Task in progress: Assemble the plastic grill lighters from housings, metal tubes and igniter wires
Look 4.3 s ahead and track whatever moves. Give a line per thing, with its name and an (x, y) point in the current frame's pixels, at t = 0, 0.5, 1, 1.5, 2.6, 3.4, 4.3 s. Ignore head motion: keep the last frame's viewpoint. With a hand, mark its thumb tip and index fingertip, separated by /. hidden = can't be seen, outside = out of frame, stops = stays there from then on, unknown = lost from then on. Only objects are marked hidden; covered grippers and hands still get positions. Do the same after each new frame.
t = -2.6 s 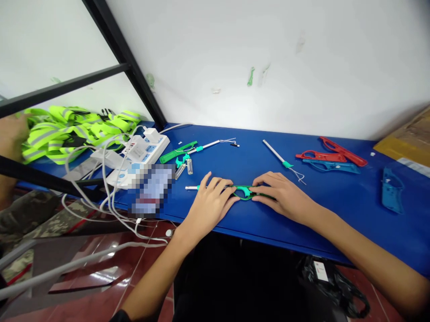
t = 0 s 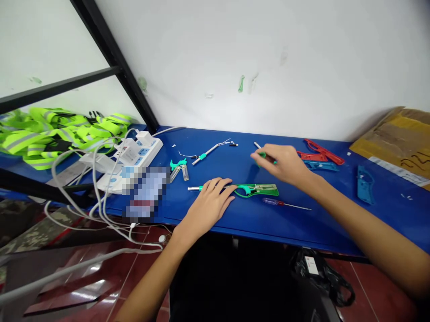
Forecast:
green plastic housing half: (265, 157) (249, 162) (265, 169) (271, 171) (257, 182) (254, 184) (256, 186)
left hand: (234, 197)/(237, 187) (234, 198)/(238, 188) (235, 195)/(241, 186) (236, 196)/(241, 184) (237, 195)/(235, 175) (234, 186)/(235, 184) (233, 188)/(236, 184)
right hand: (252, 156)/(255, 162) (241, 173)/(249, 165) (263, 183)/(256, 170) (272, 184)/(266, 174) (263, 194)/(257, 182) (257, 194)/(251, 185) (255, 193)/(251, 185)

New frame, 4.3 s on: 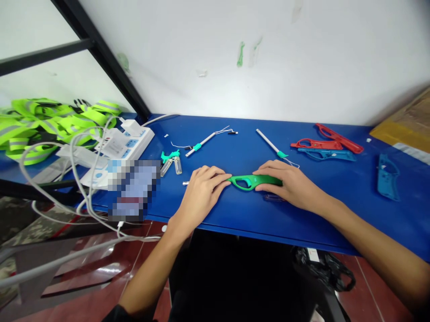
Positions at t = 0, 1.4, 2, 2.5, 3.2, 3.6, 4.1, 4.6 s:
green grill lighter with metal tube: (243, 183) (243, 180) (246, 158) (234, 175) (239, 187) (241, 183) (246, 172) (220, 167)
green plastic housing half: (255, 182) (256, 180) (261, 166) (249, 184) (255, 198) (257, 192) (259, 180) (236, 181)
left hand: (230, 181)/(234, 177) (229, 175)/(228, 177) (204, 155)/(179, 127) (224, 156)/(235, 159) (171, 136)/(202, 127) (222, 153)/(238, 150) (236, 148)/(250, 147) (229, 163)/(242, 159)
right hand: (255, 187)/(251, 178) (257, 185)/(252, 172) (270, 163)/(272, 185) (257, 187)/(253, 207) (257, 207)/(257, 219) (251, 203)/(259, 217) (252, 192)/(265, 203) (251, 194)/(254, 210)

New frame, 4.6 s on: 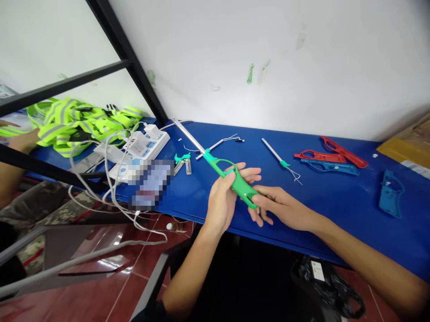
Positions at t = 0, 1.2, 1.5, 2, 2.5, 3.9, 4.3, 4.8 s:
green grill lighter with metal tube: (226, 171) (210, 177) (210, 178) (208, 177) (215, 174) (243, 174) (233, 175) (231, 175)
green plastic housing half: (239, 183) (216, 188) (216, 191) (216, 190) (224, 188) (245, 191) (236, 193) (234, 192)
screwdriver with red and purple handle: (287, 203) (287, 203) (287, 203) (287, 203) (287, 203) (287, 203) (292, 206) (300, 209)
left hand: (233, 168)/(245, 165) (208, 169)/(220, 172) (209, 169)/(221, 172) (214, 171)/(220, 172) (226, 175)/(228, 173) (240, 176)/(255, 174) (228, 173)/(246, 174) (228, 172)/(242, 173)
right hand: (251, 196)/(253, 212) outside outside unknown

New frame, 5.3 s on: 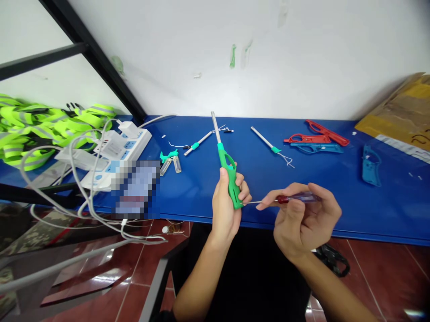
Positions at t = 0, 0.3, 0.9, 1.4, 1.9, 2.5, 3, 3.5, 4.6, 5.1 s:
left hand: (227, 163)/(240, 165) (225, 164)/(239, 167) (227, 163)/(238, 167) (226, 161)/(237, 176) (229, 162)/(235, 178) (231, 162)/(237, 176) (231, 162)/(237, 176) (230, 162)/(237, 174) (228, 164)/(234, 178) (227, 164)/(233, 176)
right hand: (290, 199)/(311, 186) (288, 200)/(310, 186) (285, 200)/(309, 185) (285, 200)/(281, 196) (286, 206)/(277, 197) (288, 209)/(280, 203) (281, 205)/(285, 205) (279, 202)/(288, 205) (274, 200)/(276, 196) (276, 199)/(274, 198)

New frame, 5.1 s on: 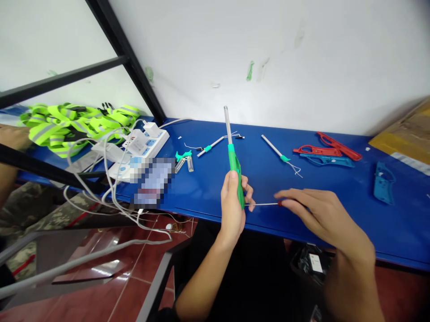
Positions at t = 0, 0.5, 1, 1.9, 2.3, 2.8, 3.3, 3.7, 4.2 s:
green grill lighter with metal tube: (234, 165) (232, 168) (235, 163) (245, 162) (246, 165) (253, 165) (252, 169) (238, 172) (268, 184)
green plastic housing half: (239, 184) (236, 186) (239, 183) (247, 172) (247, 173) (251, 174) (251, 179) (252, 186) (276, 194)
screwdriver with red and purple handle: (279, 204) (278, 208) (274, 209) (284, 218) (278, 223) (276, 226) (276, 220) (282, 183) (275, 176)
left hand: (239, 167)/(243, 179) (236, 167)/(241, 168) (240, 168)/(243, 180) (249, 170)/(253, 181) (252, 172)/(254, 172) (257, 175)/(259, 170) (252, 179)/(255, 172) (246, 174)/(258, 170) (244, 179)/(265, 172)
right hand: (282, 205)/(281, 204) (276, 213)/(274, 210) (277, 215)/(271, 211) (286, 226)/(284, 223) (284, 229)/(282, 225) (278, 231)/(282, 237) (277, 217)/(286, 236) (279, 189)/(287, 184) (268, 196)/(265, 182)

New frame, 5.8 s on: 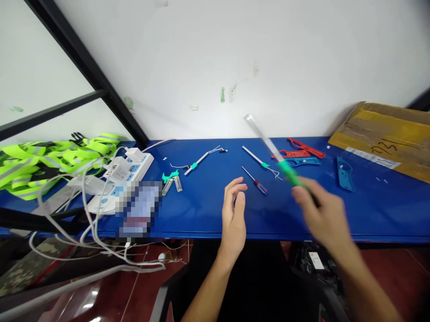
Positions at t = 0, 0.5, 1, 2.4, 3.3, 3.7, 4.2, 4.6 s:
metal tube with teal collar, wires and black igniter: (200, 160) (200, 160) (200, 160) (229, 158) (235, 162) (233, 164) (210, 189) (210, 189)
left hand: (241, 190)/(248, 187) (244, 193)/(244, 182) (243, 180)/(244, 172) (223, 159)/(227, 161) (238, 163)/(237, 169) (236, 167)/(234, 174) (216, 161)/(216, 160) (184, 168)/(182, 162)

